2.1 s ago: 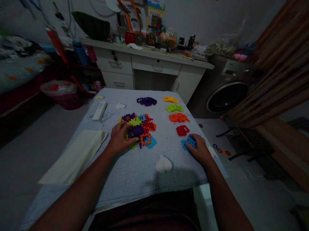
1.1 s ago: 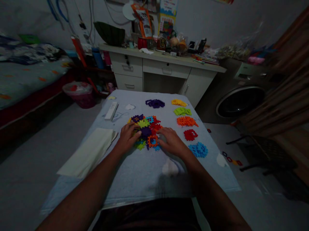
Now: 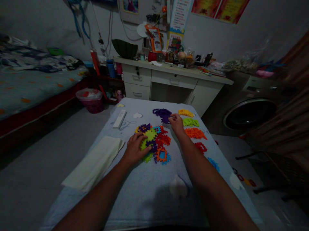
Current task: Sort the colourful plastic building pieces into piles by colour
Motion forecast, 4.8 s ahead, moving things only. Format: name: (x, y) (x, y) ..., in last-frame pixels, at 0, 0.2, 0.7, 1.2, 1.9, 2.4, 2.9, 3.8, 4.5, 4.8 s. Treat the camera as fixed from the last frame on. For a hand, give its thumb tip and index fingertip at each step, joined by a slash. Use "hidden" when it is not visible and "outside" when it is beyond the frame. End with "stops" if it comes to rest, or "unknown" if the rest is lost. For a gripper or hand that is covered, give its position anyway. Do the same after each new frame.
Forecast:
red plastic piece: (165, 139) (165, 139) (165, 139) (163, 138) (169, 135) (190, 147) stops
orange plastic piece: hidden hidden hidden hidden (166, 141) (166, 141) (166, 141) (164, 140) (165, 139) (171, 133)
right hand: (169, 118)/(169, 117) (167, 116)/(168, 115) (167, 118)/(168, 114) (167, 137)/(164, 135) (171, 136)/(169, 133) (192, 143)/(189, 141) (194, 145)/(191, 141) (164, 147)/(164, 142) (166, 143)/(165, 143) (176, 134)/(173, 133)

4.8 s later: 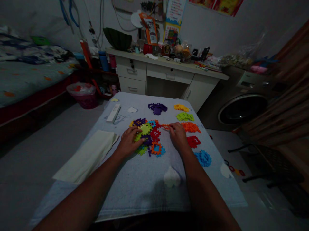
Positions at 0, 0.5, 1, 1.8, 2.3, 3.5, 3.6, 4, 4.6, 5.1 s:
orange plastic piece: (166, 127) (184, 126) hidden hidden hidden hidden hidden hidden hidden hidden
orange square frame piece: (156, 149) (156, 149) (156, 149) (158, 137) (178, 126) hidden hidden hidden hidden hidden
blue plastic tile: (160, 151) (160, 151) (160, 151) (160, 151) (160, 151) (160, 148) (161, 146) (166, 133) (167, 133) (204, 144)
left hand: (143, 139)/(142, 132) (143, 139)/(142, 132) (143, 139)/(142, 132) (151, 150)/(147, 133) (149, 148)/(149, 137) (146, 144)/(145, 133) (146, 143)/(144, 133) (146, 143)/(145, 132) (143, 138)/(140, 130) (143, 138)/(141, 130)
right hand: (170, 128)/(168, 127) (186, 125)/(185, 123) (167, 133)/(167, 133) (160, 136)/(161, 136) (181, 127)/(181, 125) (163, 149)/(163, 143) (165, 145)/(165, 142) (170, 135)/(169, 133) (171, 134)/(166, 128) (204, 139)/(202, 136)

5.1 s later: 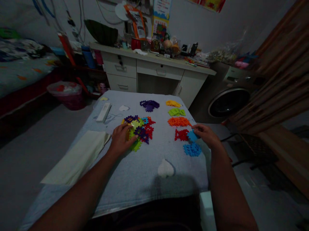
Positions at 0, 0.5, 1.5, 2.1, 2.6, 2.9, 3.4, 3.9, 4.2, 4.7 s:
blue plastic tile: (193, 135) (196, 146) hidden (195, 147) stops
red plastic tile: (150, 132) (150, 132) (150, 132) (152, 131) (173, 130) (175, 133) hidden hidden hidden hidden
purple square piece: (141, 132) (141, 132) (141, 132) (141, 132) (141, 132) (141, 132) (141, 132) (144, 133) (150, 126) (157, 109)
left hand: (136, 135)/(133, 128) (136, 135)/(133, 129) (136, 135)/(133, 128) (136, 136)/(134, 129) (136, 136)/(133, 129) (136, 136)/(134, 129) (139, 141)/(135, 130) (138, 142)/(135, 130) (139, 141)/(135, 129) (138, 137)/(134, 129)
right hand: (193, 131)/(192, 129) (200, 141)/(198, 141) (176, 137)/(174, 134) (155, 137)/(150, 129) (176, 135)/(174, 130) (175, 135)/(177, 134) (158, 134)/(157, 129) (145, 138)/(143, 134) (153, 127)/(151, 126) (159, 109)/(161, 108)

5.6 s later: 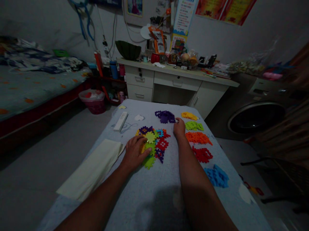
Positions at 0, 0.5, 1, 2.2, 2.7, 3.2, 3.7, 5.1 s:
blue square frame piece: (160, 133) (160, 133) (161, 130) (208, 171) stops
red round gear piece: hidden hidden hidden (164, 135) (164, 135) (162, 134) (162, 134) (207, 154)
left hand: (150, 148)/(147, 141) (146, 144)/(145, 138) (143, 141)/(142, 135) (145, 143)/(144, 137) stops
right hand: (176, 124)/(174, 119) (166, 127)/(165, 124) (163, 135)/(161, 128) (213, 178)/(205, 163) (201, 172)/(196, 160) (163, 140)/(162, 134) (166, 136)/(163, 134) (212, 151)/(210, 150)

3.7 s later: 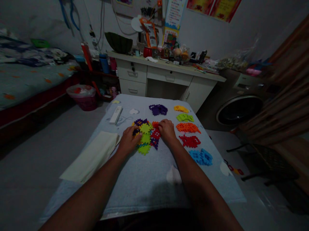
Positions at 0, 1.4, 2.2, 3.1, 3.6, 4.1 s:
red round gear piece: (156, 125) (196, 140) (196, 141) (196, 141) (196, 141) hidden
purple triangle piece: (155, 144) (155, 144) (155, 142) (160, 133) (161, 122) (162, 113)
right hand: (159, 126)/(157, 125) (201, 138)/(199, 137) (157, 147)/(155, 139) (163, 133)/(161, 134) (165, 123)/(165, 123) (163, 113)/(163, 113)

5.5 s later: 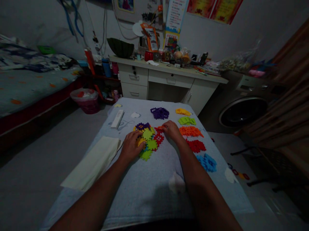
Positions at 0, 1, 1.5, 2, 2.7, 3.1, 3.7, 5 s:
orange round gear piece: (160, 129) (196, 131) hidden hidden hidden hidden hidden hidden
red triangle piece: hidden (160, 131) (160, 131) (160, 132) (181, 137) (199, 144) hidden hidden
left hand: (144, 141)/(143, 135) (145, 142)/(143, 136) (146, 144)/(144, 136) (149, 149)/(145, 135) (149, 150)/(145, 136) (148, 150)/(145, 136) (149, 149)/(146, 136) (155, 152)/(154, 140)
right hand: (163, 128)/(162, 128) (197, 129)/(197, 129) (190, 127)/(189, 125) (165, 134)/(163, 129) (186, 137)/(184, 135) (200, 146)/(199, 145) (176, 141)/(173, 137) (163, 143)/(159, 134)

